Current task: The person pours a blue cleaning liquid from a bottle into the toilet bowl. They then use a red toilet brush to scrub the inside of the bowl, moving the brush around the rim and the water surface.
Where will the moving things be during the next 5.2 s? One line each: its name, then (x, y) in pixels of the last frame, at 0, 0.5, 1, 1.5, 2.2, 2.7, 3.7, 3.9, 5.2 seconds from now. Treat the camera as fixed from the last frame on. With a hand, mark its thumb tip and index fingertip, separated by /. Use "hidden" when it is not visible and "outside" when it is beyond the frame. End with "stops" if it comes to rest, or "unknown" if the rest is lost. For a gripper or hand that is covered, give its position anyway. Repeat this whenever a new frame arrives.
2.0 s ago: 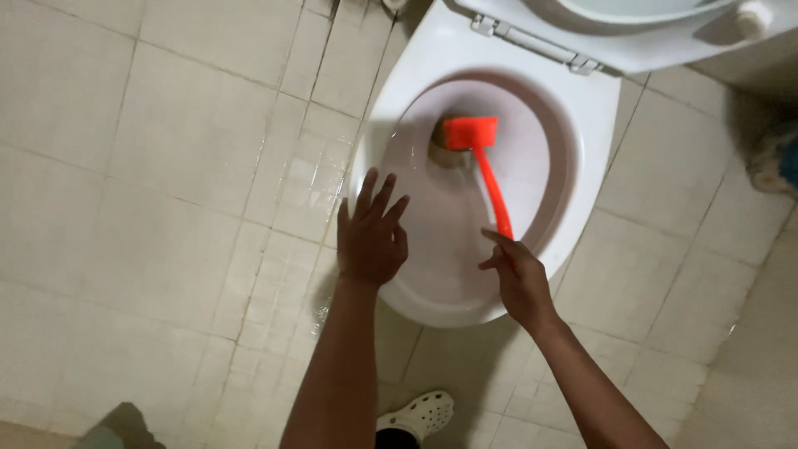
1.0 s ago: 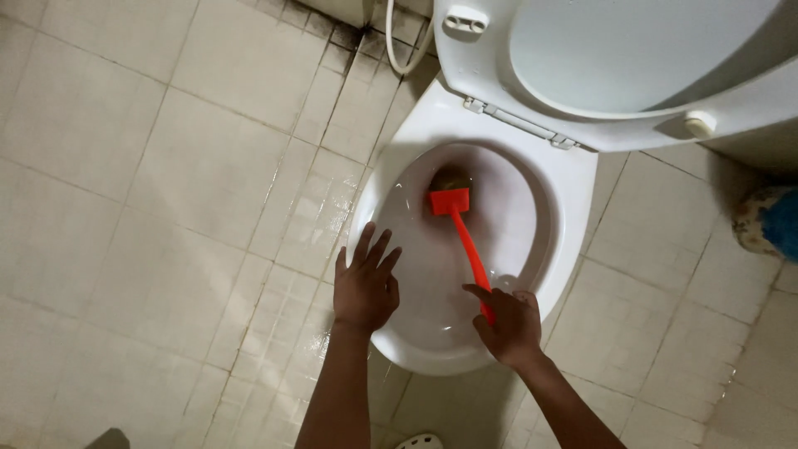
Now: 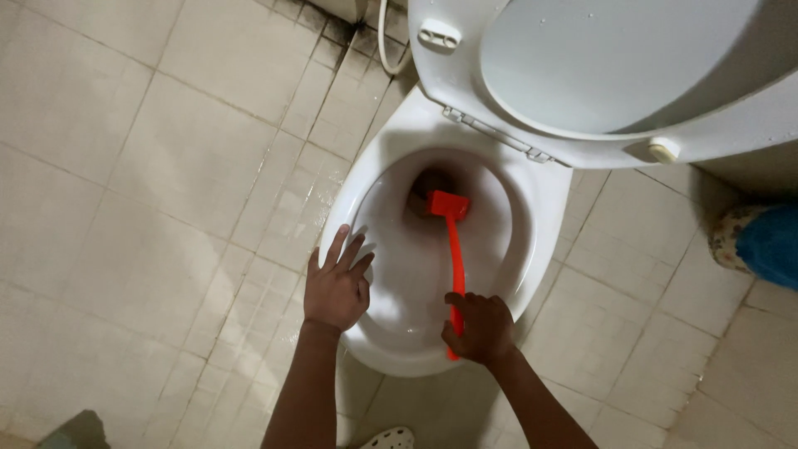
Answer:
red toilet brush: (456, 256) (453, 253) (455, 259) (458, 255) (462, 260) (461, 264) (453, 256) (456, 262) (450, 287)
left hand: (359, 280)/(371, 259) (357, 281)/(367, 261) (359, 284)/(370, 262) (366, 284)/(374, 260) (397, 321)/(386, 293) (396, 320)/(389, 295) (391, 318)/(383, 292) stops
right hand: (448, 323)/(449, 298) (448, 318)/(448, 294) (450, 326)/(452, 303) (451, 318)/(451, 295) (455, 318)/(456, 296) (455, 319)/(457, 300) (454, 320)/(452, 300) (457, 325)/(455, 305) (475, 325)/(474, 283)

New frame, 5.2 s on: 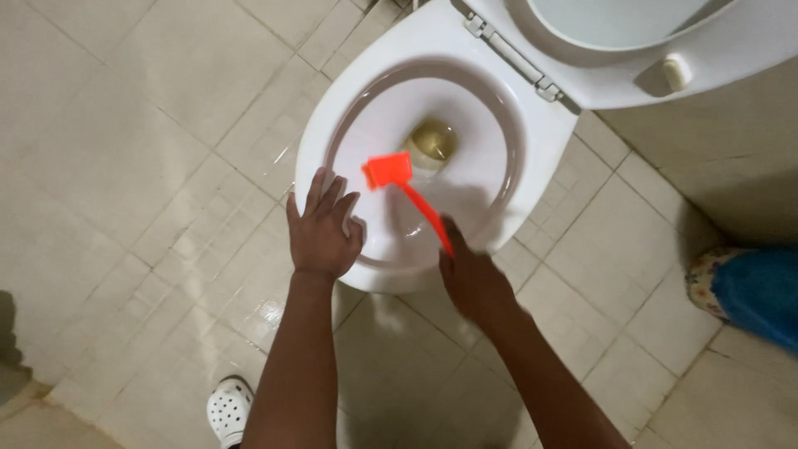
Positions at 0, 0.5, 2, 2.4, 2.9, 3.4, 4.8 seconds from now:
red toilet brush: (421, 206) (403, 208) (411, 256) (387, 204) (398, 253) (389, 242) (447, 189)
left hand: (352, 223)/(355, 199) (346, 223)/(351, 197) (345, 217)/(353, 197) (342, 209)/(354, 187) (347, 211)/(354, 191) stops
right hand: (438, 249)/(447, 209) (418, 258)/(427, 217) (422, 318)/(436, 273) (390, 254)/(407, 215) (403, 313)/(423, 270) (392, 299)/(416, 258) (446, 228)/(460, 197)

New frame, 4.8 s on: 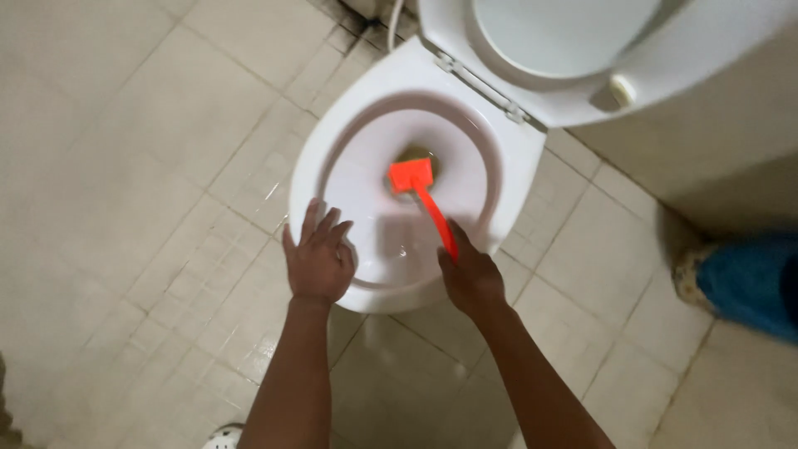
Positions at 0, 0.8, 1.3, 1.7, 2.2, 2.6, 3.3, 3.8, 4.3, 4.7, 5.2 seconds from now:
red toilet brush: (434, 212) (429, 191) (419, 191) (421, 193) (415, 198) (415, 195) (403, 195) (406, 195) (407, 194) (410, 230) (414, 249)
left hand: (339, 247)/(348, 228) (345, 249)/(353, 227) (341, 237)/(350, 219) (339, 247)/(347, 227) (339, 247)/(342, 227) (342, 249)/(343, 229) (389, 271)/(373, 251) (393, 268)/(375, 246) (396, 265)/(380, 242) (392, 266)/(382, 242) (394, 265)/(381, 233)
right hand: (437, 250)/(447, 219) (429, 240)/(443, 209) (425, 252)/(441, 218) (427, 257)/(442, 224) (423, 256)/(439, 224) (423, 258)/(439, 225) (416, 255)/(430, 221) (422, 262)/(430, 221) (422, 260)/(432, 219) (442, 285)/(440, 238) (458, 309)/(442, 258)

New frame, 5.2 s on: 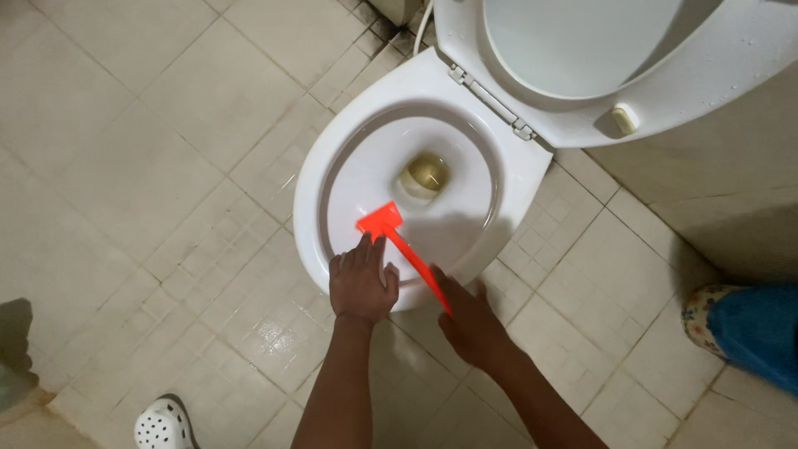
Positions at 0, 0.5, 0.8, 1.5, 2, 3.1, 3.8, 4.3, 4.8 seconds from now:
red toilet brush: (410, 256) (413, 258) (407, 240) (415, 205) (414, 199) (410, 202) (412, 206) (406, 218) (418, 233)
left hand: (389, 269)/(380, 236) (392, 268)/(381, 236) (396, 275)/(385, 238) (391, 277)/(383, 239) (389, 271)/(377, 240) (390, 278)/(374, 250) (385, 278)/(369, 250) (396, 281)/(376, 255) (402, 275)/(382, 252)
right hand: (446, 320)/(436, 268) (455, 325)/(443, 273) (442, 298)/(434, 252) (431, 265)/(437, 227) (434, 267)/(439, 225) (436, 271)/(438, 229) (431, 271)/(435, 232) (424, 273)/(429, 235) (433, 275)/(434, 234)

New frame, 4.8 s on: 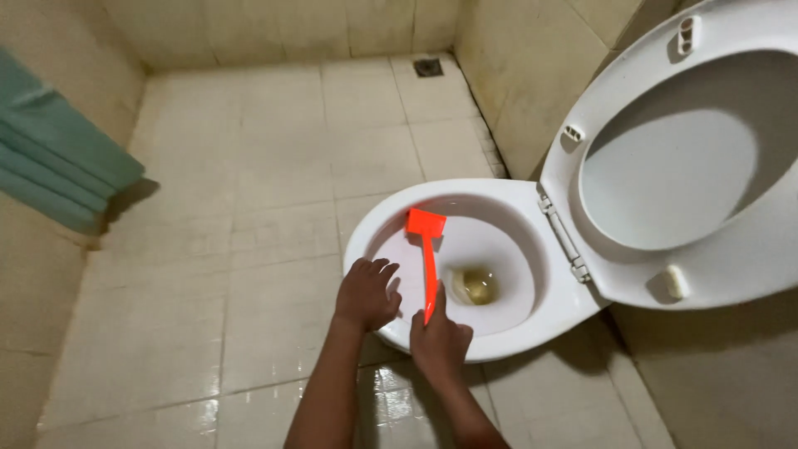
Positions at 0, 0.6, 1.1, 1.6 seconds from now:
red toilet brush: (430, 268) (426, 268) (426, 279) (468, 273)
left hand: (396, 293)/(395, 267) (408, 298)/(404, 269) (409, 295)/(408, 261) (417, 297)/(420, 263)
right hand: (419, 313)/(443, 279) (420, 303)/(440, 268) (425, 310)/(438, 276) (478, 302)/(483, 269)

